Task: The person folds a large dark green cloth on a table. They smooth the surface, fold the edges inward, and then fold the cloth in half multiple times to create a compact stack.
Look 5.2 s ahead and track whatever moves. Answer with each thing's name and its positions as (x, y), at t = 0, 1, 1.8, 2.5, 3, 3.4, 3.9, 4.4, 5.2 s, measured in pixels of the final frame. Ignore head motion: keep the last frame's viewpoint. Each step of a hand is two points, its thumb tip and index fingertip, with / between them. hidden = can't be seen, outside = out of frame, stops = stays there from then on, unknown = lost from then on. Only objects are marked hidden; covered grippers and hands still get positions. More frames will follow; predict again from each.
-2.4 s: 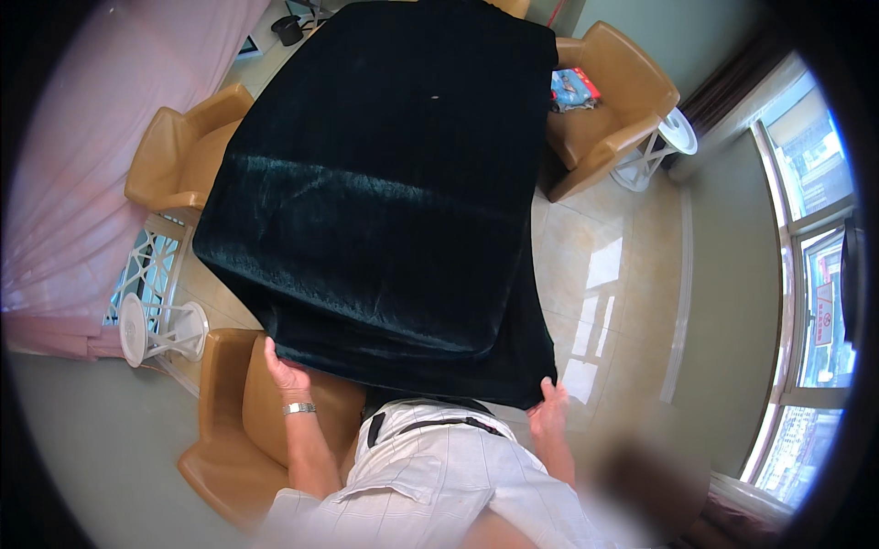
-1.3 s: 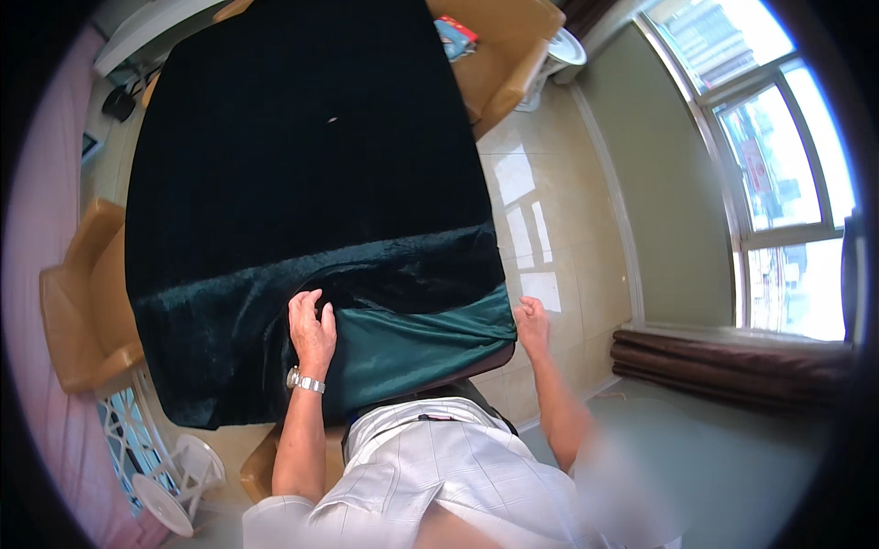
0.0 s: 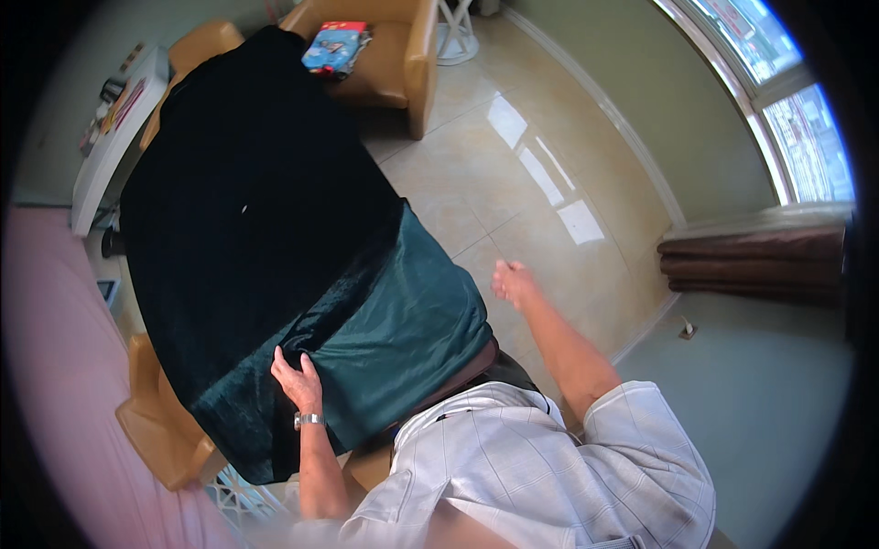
large dark green velvet cloth: (282, 261) (312, 234) (274, 283) (266, 295) (248, 323) (216, 331) (238, 321) (239, 324) (226, 322)
left hand: (303, 357)/(277, 346) (366, 239)/(363, 238) (352, 446)/(334, 447) (348, 431)/(344, 420) (304, 492)/(304, 490) (204, 440)/(210, 441) (245, 467)/(248, 461) (301, 467)/(298, 460) (299, 470)/(293, 467)
right hand: (493, 263)/(492, 268) (492, 290)/(488, 293) (520, 288)/(521, 289) (332, 399)/(340, 397) (332, 398)/(341, 396) (331, 392)/(340, 393) (322, 396)/(331, 399) (272, 426)/(278, 425) (271, 419)/(279, 419)

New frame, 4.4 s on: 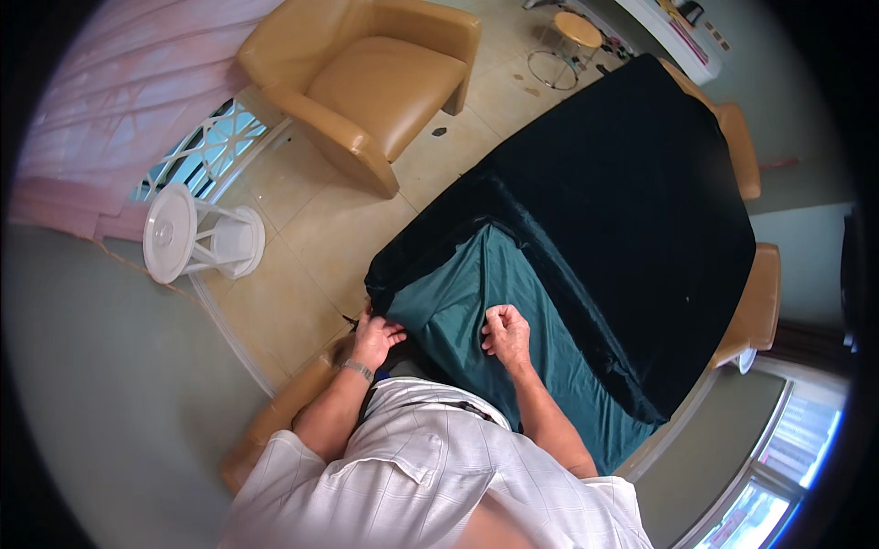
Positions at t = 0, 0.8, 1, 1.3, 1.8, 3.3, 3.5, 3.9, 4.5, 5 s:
large dark green velvet cloth: (584, 254) (589, 240) (583, 241) (580, 229) (589, 231) (598, 243) (592, 244) (590, 245) (592, 259) (609, 270)
left hand: (385, 315)/(385, 304) (393, 324)/(386, 308) (370, 315)/(365, 310) (332, 254)/(330, 249) (366, 155)/(365, 152) (449, 185)/(435, 190) (453, 186)/(446, 206) (464, 202)/(452, 195) (452, 200)/(445, 190) (448, 184)/(454, 169)
right hand: (489, 313)/(487, 318) (498, 312)/(497, 319) (507, 315)/(505, 328) (510, 314)/(509, 331) (504, 312)/(502, 327) (534, 213)/(536, 216) (527, 215)/(530, 216) (549, 214)/(550, 215) (455, 361)/(461, 375) (488, 426)/(484, 427)

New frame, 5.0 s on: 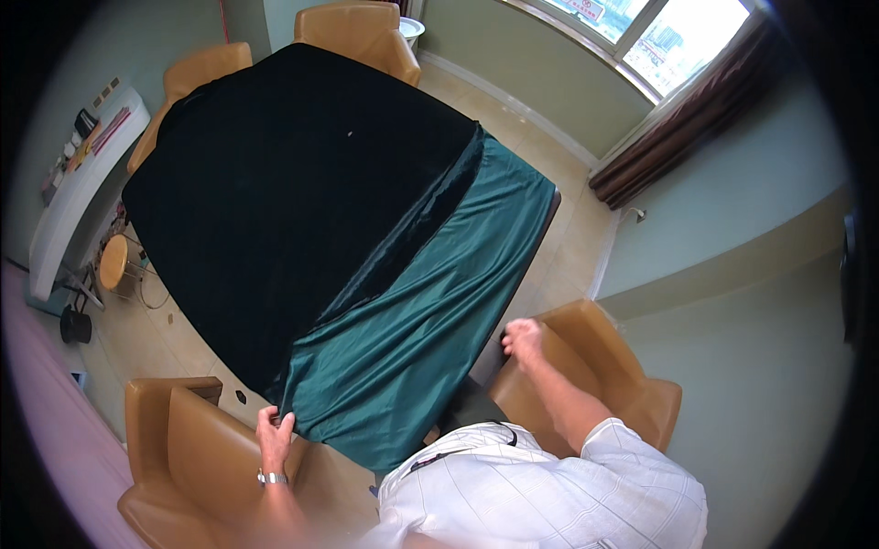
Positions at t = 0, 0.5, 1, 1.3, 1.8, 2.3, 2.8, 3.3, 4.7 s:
large dark green velvet cloth: (330, 226) (335, 229) (335, 227) (344, 230) (336, 245) (329, 238) (326, 239) (327, 236) (337, 220)
left hand: (287, 417)/(272, 412) (351, 476)/(358, 474) (376, 478)/(384, 473) (377, 484)/(381, 479) (384, 497)/(386, 497) (323, 338)/(316, 332) (340, 323)/(331, 318) (314, 310)/(311, 308) (355, 268)/(348, 265)
right hand: (505, 324)/(507, 325) (536, 200)/(535, 211) (547, 199)/(549, 202) (552, 204)/(555, 209) (554, 194)/(557, 191) (401, 283)/(389, 272) (371, 269)/(368, 265) (365, 240)/(361, 233) (477, 136)/(469, 130)

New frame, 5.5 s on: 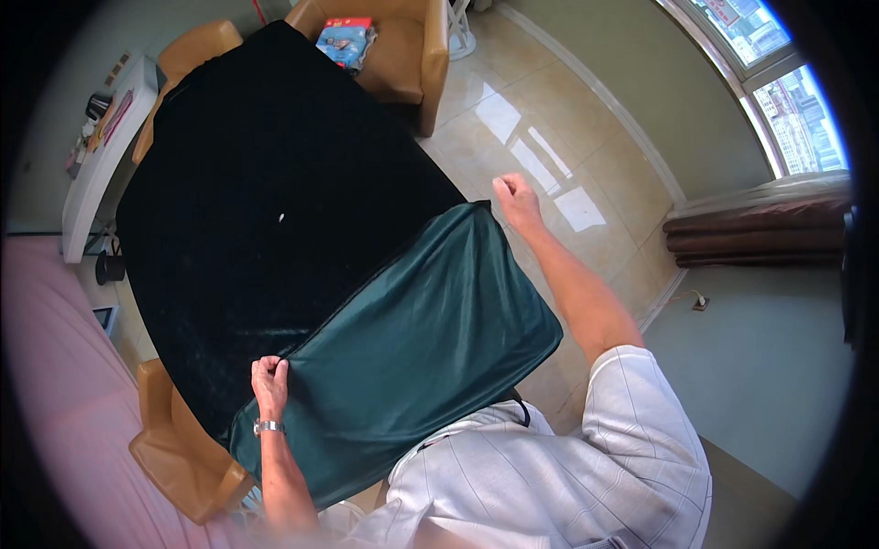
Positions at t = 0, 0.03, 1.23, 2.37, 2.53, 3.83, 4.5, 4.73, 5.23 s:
large dark green velvet cloth: (309, 261) (310, 260) (313, 263) (302, 282) (302, 282) (292, 263) (269, 296) (266, 299) (280, 286)
left hand: (283, 363)/(278, 364) (283, 362)/(278, 363) (277, 357)/(272, 359) (396, 412)/(370, 397) (370, 433)/(342, 425) (326, 447)/(340, 442) (318, 468)/(324, 466) (321, 463)/(328, 463) (325, 461)/(331, 462)
right hand: (495, 185)/(499, 189) (498, 185)/(502, 190) (529, 291)/(530, 287) (482, 289)/(472, 266) (486, 283)/(474, 262) (294, 461)/(277, 459) (272, 443)/(271, 434) (262, 442)/(262, 439) (243, 440)/(238, 433)

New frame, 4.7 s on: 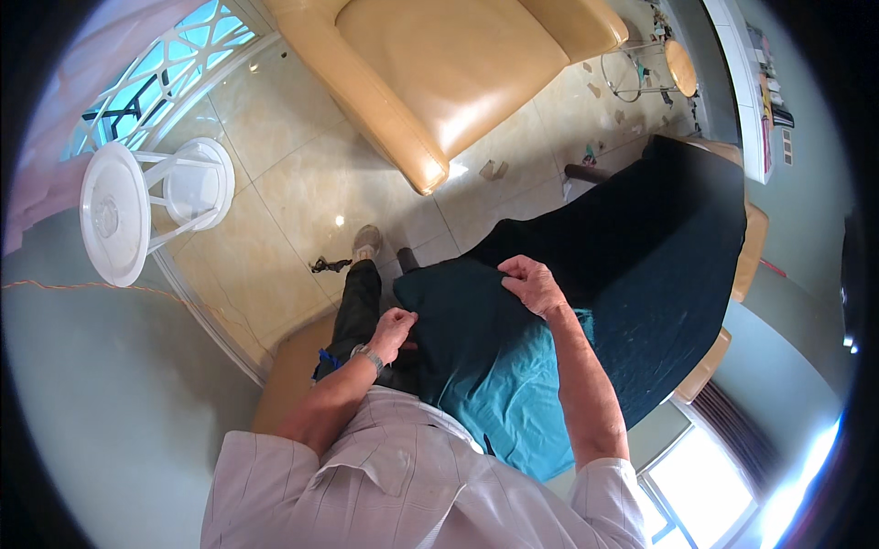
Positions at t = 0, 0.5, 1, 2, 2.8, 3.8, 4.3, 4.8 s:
left hand: (416, 313)/(413, 317) (406, 303)/(403, 308) (426, 337)/(423, 350) (416, 321)/(413, 327) (414, 323)/(410, 327) (415, 337)/(409, 336) (534, 301)/(558, 278) (534, 259)/(542, 244)
right hand: (504, 282)/(500, 270) (522, 259)/(529, 245) (561, 351)/(573, 343) (561, 340)/(554, 346) (575, 335)/(585, 318) (565, 311)/(567, 299) (575, 321)/(579, 317) (594, 316)/(602, 313)

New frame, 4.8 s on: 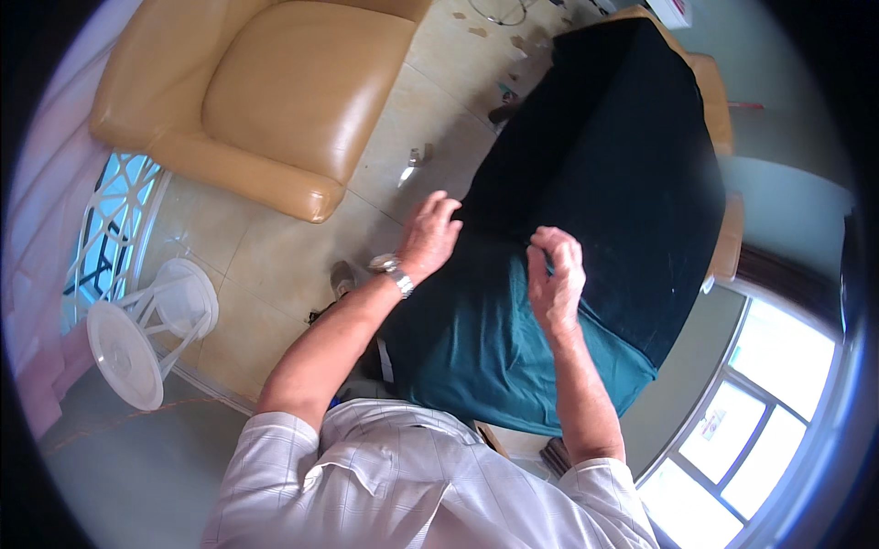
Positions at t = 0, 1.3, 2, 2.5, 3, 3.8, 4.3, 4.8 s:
large dark green velvet cloth: (584, 226) (583, 232) (583, 232) (588, 240) (598, 237) (619, 255) (627, 271) (611, 289)
left hand: (457, 223)/(455, 205) (393, 333)/(384, 305) (536, 386)/(555, 368) (545, 389)/(560, 371) (597, 396)/(613, 386) (639, 370)/(640, 368) (645, 372)/(649, 371) (585, 430)/(593, 422)
right hand: (536, 249)/(538, 243) (565, 404)/(580, 403) (595, 408)/(606, 409) (587, 415)/(577, 409) (582, 403)/(582, 399) (577, 411)/(579, 403) (571, 411)/(572, 405) (572, 414)/(572, 407)

